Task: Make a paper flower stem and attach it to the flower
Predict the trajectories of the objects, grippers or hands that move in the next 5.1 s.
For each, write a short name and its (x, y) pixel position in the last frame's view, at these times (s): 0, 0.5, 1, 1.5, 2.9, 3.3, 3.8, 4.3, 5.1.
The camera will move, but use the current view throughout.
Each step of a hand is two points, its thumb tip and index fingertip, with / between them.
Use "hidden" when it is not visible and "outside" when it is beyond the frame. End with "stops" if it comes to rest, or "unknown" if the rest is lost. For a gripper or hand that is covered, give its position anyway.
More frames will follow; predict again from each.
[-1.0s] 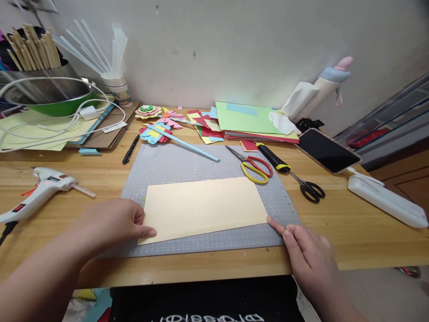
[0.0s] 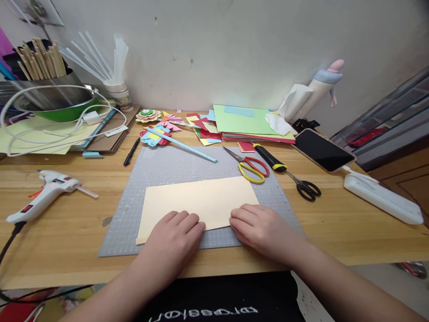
cream paper sheet: (198, 205) (197, 208) (197, 217) (186, 218) (225, 220) (227, 219) (185, 219) (201, 216) (186, 223)
left hand: (195, 229)/(199, 229) (197, 231)/(195, 240) (198, 242)/(200, 240) (181, 243)/(189, 239) (166, 249)/(168, 252) (142, 246)/(142, 249) (187, 251)/(199, 239) (190, 245)/(193, 244) (197, 252)/(209, 240)
right hand: (234, 221)/(233, 226) (205, 233)/(206, 235) (228, 235)/(225, 239) (284, 208)/(281, 211) (277, 237)/(259, 230) (289, 229)/(272, 222) (228, 245)/(214, 235) (242, 229)/(240, 235) (259, 237)/(254, 243)

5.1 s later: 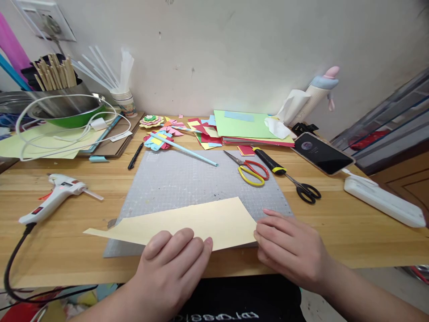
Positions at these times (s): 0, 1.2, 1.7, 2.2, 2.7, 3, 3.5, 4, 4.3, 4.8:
cream paper sheet: (188, 224) (194, 201) (193, 201) (192, 202) (190, 200) (184, 193) stops
yellow and black utility knife: (268, 161) (262, 155) (283, 154) (262, 199) (297, 208) (296, 227) (281, 234) (283, 239) (284, 240) (272, 241)
left hand: (198, 251)/(209, 240) (197, 222)/(210, 215) (199, 223)/(210, 216) (198, 223)/(211, 216) (195, 219)/(203, 213) (188, 215)/(194, 209) (219, 212)/(216, 212) (222, 211)/(232, 215) (221, 212)/(228, 208) (221, 213)/(222, 209)
right hand: (258, 238)/(253, 244) (253, 156)/(250, 149) (285, 159)/(273, 157) (265, 202)/(259, 204) (296, 200)/(284, 199) (290, 219)/(277, 206) (282, 243)/(269, 218) (286, 251)/(268, 229) (285, 250)/(266, 230) (276, 250)/(256, 229)

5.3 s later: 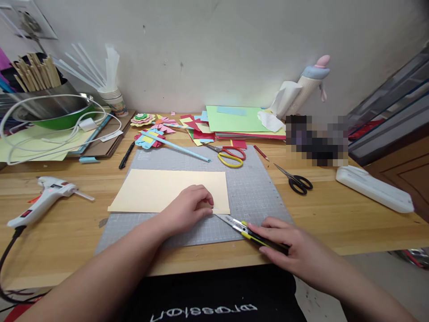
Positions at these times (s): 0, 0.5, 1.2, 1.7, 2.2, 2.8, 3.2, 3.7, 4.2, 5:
cream paper sheet: (173, 191) (174, 190) (180, 188) (180, 188) (180, 188) (180, 188) (180, 188) (180, 188) (179, 188) (186, 185)
yellow and black utility knife: (253, 236) (259, 224) (265, 211) (265, 214) (263, 213) (259, 211) (248, 204) (250, 209) (241, 216) (249, 204)
left hand: (208, 208)/(208, 206) (198, 206)/(196, 209) (206, 197)/(208, 199) (204, 200)/(205, 203) (202, 201)/(198, 202) (200, 199)/(198, 201) (200, 200)/(198, 201) (199, 200)/(197, 200) (200, 200)/(197, 200) (190, 198)/(188, 201)
right hand: (259, 243)/(239, 223) (267, 233)/(248, 214) (272, 217)/(262, 200) (271, 221)/(257, 205) (268, 220)/(253, 204) (262, 218)/(246, 203) (258, 208)/(241, 195) (256, 217)/(238, 202) (252, 224)/(236, 208) (257, 210)/(246, 195)

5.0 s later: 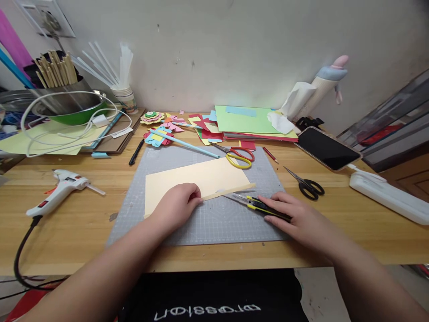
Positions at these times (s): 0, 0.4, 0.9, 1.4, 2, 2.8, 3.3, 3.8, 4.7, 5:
yellow and black utility knife: (258, 206) (253, 203) (248, 207) (240, 210) (279, 188) (259, 194) (236, 207) (251, 211) (237, 224) (262, 193)
left hand: (198, 197)/(196, 199) (196, 196)/(195, 198) (196, 195)/(195, 198) (196, 196)/(195, 198) (184, 202)/(183, 206) (184, 202)/(182, 205) (188, 200)/(187, 204) (189, 202)/(186, 206) (191, 200)/(186, 202) (192, 202)/(189, 203)
right hand: (266, 213)/(255, 196) (263, 210)/(248, 196) (255, 215)/(240, 199) (253, 219)/(237, 202) (282, 198)/(277, 182) (262, 202)/(258, 188) (246, 215)/(235, 198) (260, 218)/(246, 202) (253, 230)/(233, 215) (266, 201)/(259, 185)

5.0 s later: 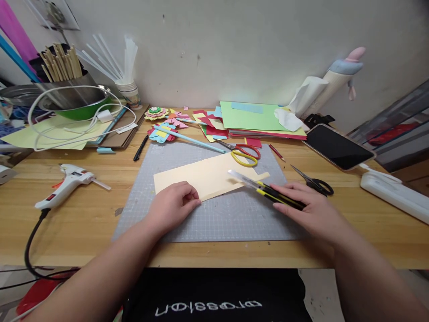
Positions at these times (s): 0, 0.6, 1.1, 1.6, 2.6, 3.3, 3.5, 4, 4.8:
yellow and black utility knife: (268, 191) (254, 202) (244, 209) (237, 220) (233, 212) (225, 218) (225, 218) (226, 220) (215, 224)
left hand: (197, 199)/(193, 200) (195, 199)/(194, 201) (196, 198)/(193, 200) (194, 197)/(191, 199) (186, 202)/(184, 203) (183, 203)/(176, 205) (183, 203)/(177, 205) (170, 206)/(164, 213) (169, 207)/(164, 213)
right hand: (272, 200)/(265, 184) (263, 210)/(251, 194) (254, 219)/(237, 203) (251, 228)/(232, 210) (246, 221)/(231, 203) (241, 226)/(224, 209) (239, 228)/(222, 212) (238, 229)/(223, 211) (226, 236)/(210, 217)

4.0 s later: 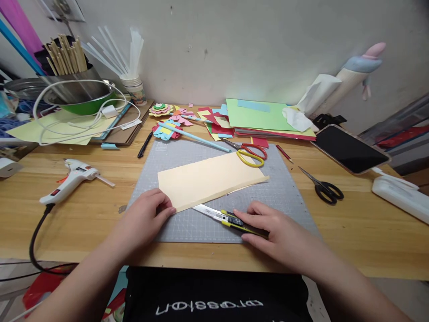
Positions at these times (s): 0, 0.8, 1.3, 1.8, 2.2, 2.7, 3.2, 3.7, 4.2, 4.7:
yellow and black utility knife: (231, 221) (220, 225) (228, 215) (224, 219) (219, 222) (213, 221) (218, 222) (216, 223) (212, 224) (213, 223)
left hand: (174, 205)/(168, 211) (173, 205)/(167, 211) (180, 200)/(176, 204) (171, 201)/(169, 204) stops
right hand: (244, 231)/(229, 211) (232, 238)/(214, 217) (242, 224)/(226, 206) (234, 230)/(219, 211) (228, 233)/(213, 213) (227, 234)/(212, 214) (227, 233)/(212, 215) (225, 234)/(210, 217) (226, 236)/(210, 217) (223, 233)/(207, 217)

